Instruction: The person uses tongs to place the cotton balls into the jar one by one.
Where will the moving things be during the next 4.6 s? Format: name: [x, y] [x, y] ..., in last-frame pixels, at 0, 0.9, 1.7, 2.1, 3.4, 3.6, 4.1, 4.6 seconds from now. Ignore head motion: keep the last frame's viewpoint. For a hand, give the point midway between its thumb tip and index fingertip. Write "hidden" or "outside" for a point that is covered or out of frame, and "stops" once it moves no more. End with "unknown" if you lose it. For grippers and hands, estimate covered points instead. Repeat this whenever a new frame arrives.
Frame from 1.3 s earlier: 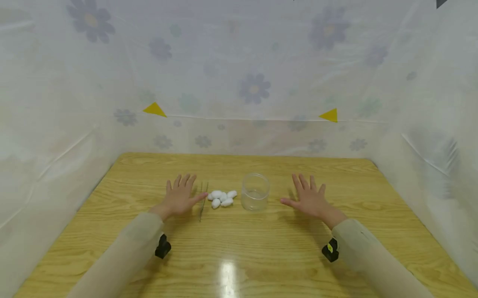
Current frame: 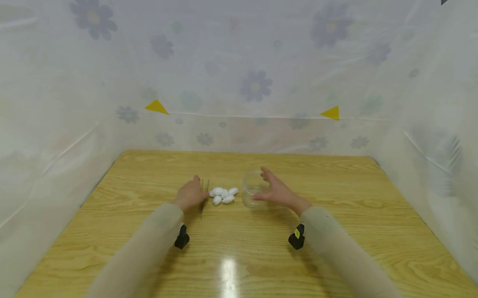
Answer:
metal tweezers: [205, 197] [205, 178] [205, 191] [205, 192] [203, 185] [203, 185] [203, 187] [204, 181]
white cotton ball: [219, 190] [219, 190] [219, 190] [219, 190] [219, 184] [219, 184] [218, 187] [219, 180]

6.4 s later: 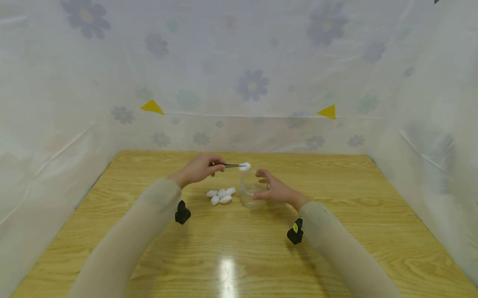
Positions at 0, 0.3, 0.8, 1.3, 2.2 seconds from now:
metal tweezers: [229, 165] [234, 166] [238, 170] [239, 171] [218, 175]
white cotton ball: [244, 166] [250, 169] [253, 173] [260, 188] [260, 188]
left hand: [228, 169] [233, 170] [237, 173] [238, 174] [218, 178]

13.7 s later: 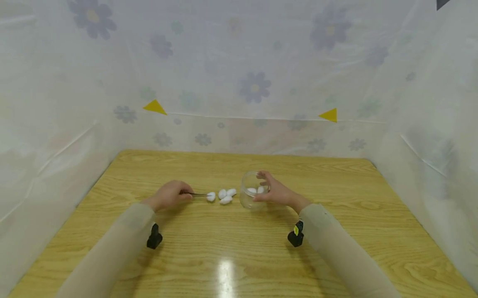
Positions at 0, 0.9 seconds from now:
white cotton ball: [211, 197] [214, 188]

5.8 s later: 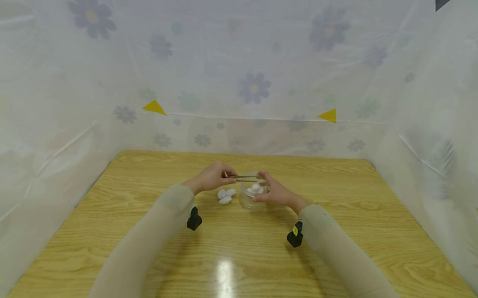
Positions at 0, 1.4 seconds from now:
metal tweezers: [242, 178] [214, 180]
left hand: [239, 180] [215, 183]

